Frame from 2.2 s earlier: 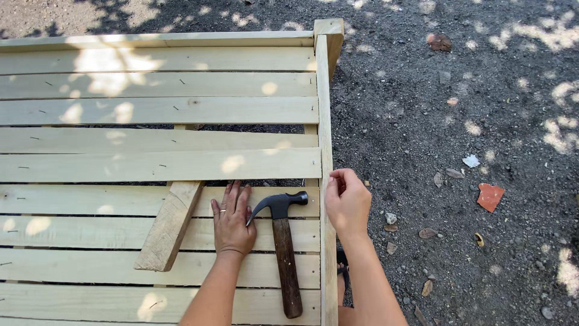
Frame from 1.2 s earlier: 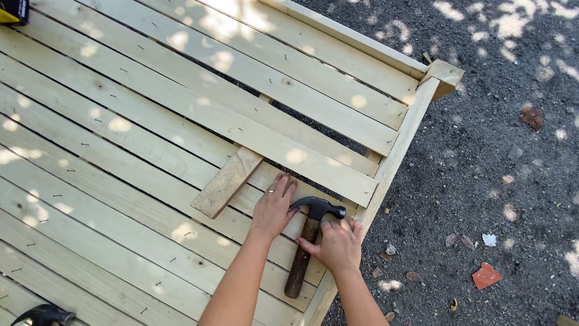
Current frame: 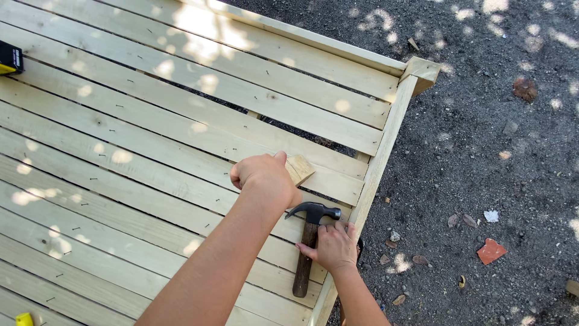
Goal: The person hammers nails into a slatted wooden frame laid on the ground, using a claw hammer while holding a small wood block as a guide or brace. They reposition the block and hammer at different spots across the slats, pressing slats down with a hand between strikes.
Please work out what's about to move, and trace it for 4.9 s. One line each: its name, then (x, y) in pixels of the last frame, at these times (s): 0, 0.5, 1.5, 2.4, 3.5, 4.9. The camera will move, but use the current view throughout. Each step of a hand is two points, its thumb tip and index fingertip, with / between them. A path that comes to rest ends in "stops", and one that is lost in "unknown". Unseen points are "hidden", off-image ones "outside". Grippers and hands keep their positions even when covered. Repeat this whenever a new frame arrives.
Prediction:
wedge-shaped wood block: (291, 172) (326, 118) (321, 127) (305, 150) (300, 143) (296, 134)
claw hammer with dark wooden handle: (308, 243) (313, 245) (414, 131) (411, 173) (347, 233) (322, 251)
left hand: (278, 199)/(273, 168) (316, 127)/(317, 102) (340, 118)/(322, 102) (324, 170)/(297, 146) (320, 154)/(296, 137) (313, 147)/(290, 128)
right hand: (297, 246)/(325, 235) (293, 237)/(308, 235) (361, 136)/(370, 141) (374, 183)/(376, 183) (328, 231)/(340, 226) (307, 249)/(319, 245)

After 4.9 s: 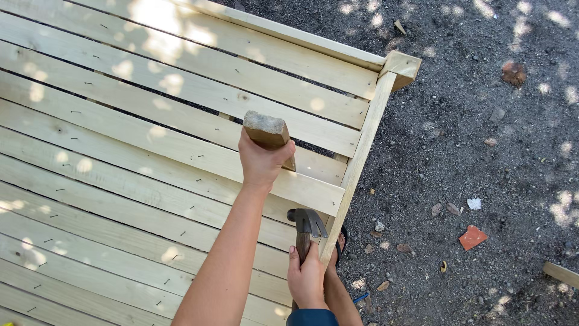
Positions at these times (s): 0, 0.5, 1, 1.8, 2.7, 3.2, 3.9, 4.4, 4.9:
wedge-shaped wood block: (270, 138) (239, 107) (196, 238) (204, 235) (204, 235) (204, 235) (212, 216) (212, 136) (256, 120)
claw hammer with dark wooden handle: (304, 249) (323, 248) (335, 235) (283, 262) (283, 262) (283, 262) (288, 248) (349, 197) (354, 64)
long pale wooden slat: (201, 156) (201, 156) (201, 156) (213, 153) (203, 154) (200, 155) (189, 152) stops
long pale wooden slat: (216, 129) (216, 129) (216, 129) (216, 129) (216, 130) (215, 131) (187, 117) stops
left hand: (294, 144)/(270, 124) (272, 120)/(234, 95) (238, 215)/(206, 191) (286, 171)/(287, 166) (302, 174)/(292, 172) (304, 174)/(295, 172) (235, 222)/(211, 201) (255, 134)/(217, 127) (285, 138)/(249, 124)
right hand: (293, 244)/(305, 239) (312, 249)/(318, 247) (326, 228)/(327, 230) (298, 219)/(301, 202) (312, 172)/(319, 161) (318, 165)/(325, 157) (300, 265)/(303, 248) (347, 214)/(343, 203) (353, 109)/(346, 118)

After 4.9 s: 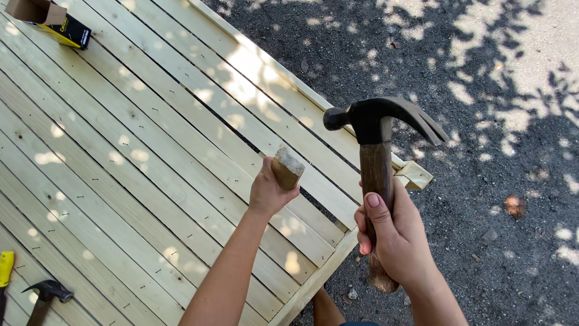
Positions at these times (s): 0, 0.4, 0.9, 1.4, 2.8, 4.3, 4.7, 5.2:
wedge-shaped wood block: (287, 169) (300, 168) (275, 199) (269, 206) (273, 183) (263, 210) stops
claw hammer with dark wooden handle: (377, 181) (356, 191) (361, 247) (305, 285) (271, 290) (290, 272) (293, 268) (294, 269)
left hand: (301, 185)/(276, 161) (306, 188)/(286, 164) (291, 207)/(270, 185) (291, 214)/(269, 191) (294, 190)/(262, 156) (295, 201)/(275, 179) (296, 203)/(275, 181) (300, 207)/(280, 185)
right hand: (366, 196)/(358, 198) (347, 201)/(345, 210) (350, 252)/(347, 254) (293, 299)/(309, 285) (265, 284)/(269, 289) (283, 268)/(284, 279) (288, 259)/(293, 270) (288, 264)/(298, 268)

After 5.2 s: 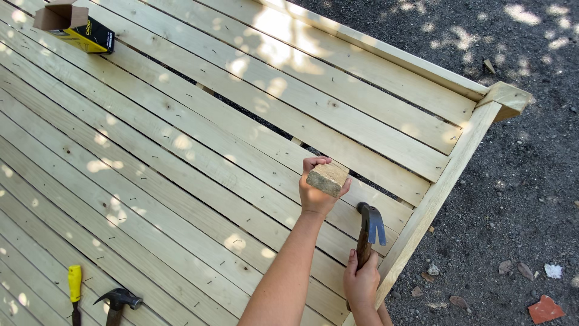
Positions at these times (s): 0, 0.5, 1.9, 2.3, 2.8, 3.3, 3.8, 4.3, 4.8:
wedge-shaped wood block: (327, 177) (328, 178) (319, 179) (318, 180) (311, 185) (311, 174) (310, 169) (309, 174) (311, 161)
left hand: (355, 179)/(329, 158) (356, 179)/(327, 159) (347, 183)/(320, 162) (347, 183)/(320, 162) (340, 187)/(309, 167) (340, 180)/(312, 158) (339, 176)/(314, 155) (337, 178)/(310, 160) (339, 170)/(314, 152)

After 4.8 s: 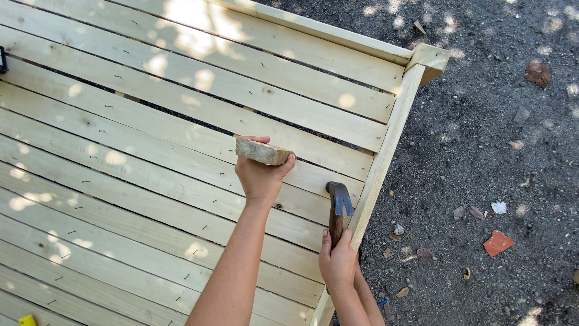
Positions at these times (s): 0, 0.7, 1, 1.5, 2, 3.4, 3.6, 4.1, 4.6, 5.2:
wedge-shaped wood block: (264, 151) (263, 146) (260, 150) (254, 184) (254, 188) (267, 175) (268, 175) (270, 173) (273, 171) (274, 168)
claw hammer with dark wooden handle: (337, 226) (330, 244) (330, 243) (338, 223) (339, 222) (357, 235) (353, 228) (359, 220) (374, 238) (365, 220)
left hand: (294, 155)/(266, 141) (295, 150)/(264, 137) (293, 155)/(263, 141) (282, 183)/(246, 169) (283, 186)/(245, 175) (297, 175)/(261, 162) (298, 175)/(263, 161) (301, 173)/(265, 160) (302, 170)/(267, 157) (302, 167)/(268, 153)
right hand: (326, 229)/(338, 230) (321, 248)/(330, 249) (319, 245)/(330, 250) (328, 219)/(338, 223) (329, 223)/(332, 231) (340, 233)/(351, 236) (338, 225)/(352, 231) (347, 219)/(358, 223) (355, 232)/(367, 231) (352, 217)/(355, 227)

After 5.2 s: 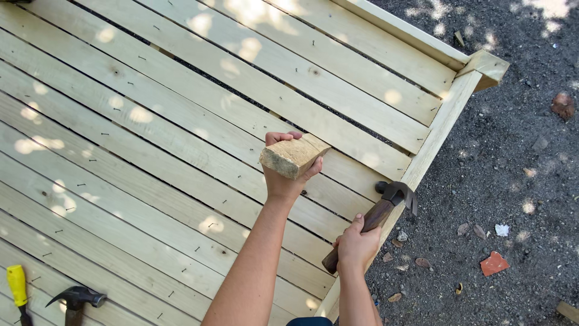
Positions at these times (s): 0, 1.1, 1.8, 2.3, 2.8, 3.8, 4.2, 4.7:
wedge-shaped wood block: (295, 155) (293, 154) (277, 151) (295, 179) (297, 170) (315, 172) (312, 171) (312, 179)
claw hammer with dark wooden handle: (372, 222) (372, 230) (356, 232) (349, 219) (352, 224) (346, 248) (339, 234) (345, 260)
left hand: (325, 158)/(291, 138) (322, 158)/(289, 139) (308, 162)/(279, 143) (325, 183)/(291, 165) (328, 178)/(296, 156) (342, 174)/(312, 155) (339, 171)/(313, 153) (340, 179)/(312, 162)
right hand: (359, 217)/(361, 227) (363, 226)/(361, 234) (349, 227)/(348, 235) (341, 210)/(342, 221) (342, 221)/(342, 230) (348, 268)/(353, 243) (324, 233)/(330, 234) (329, 256)/(332, 244)

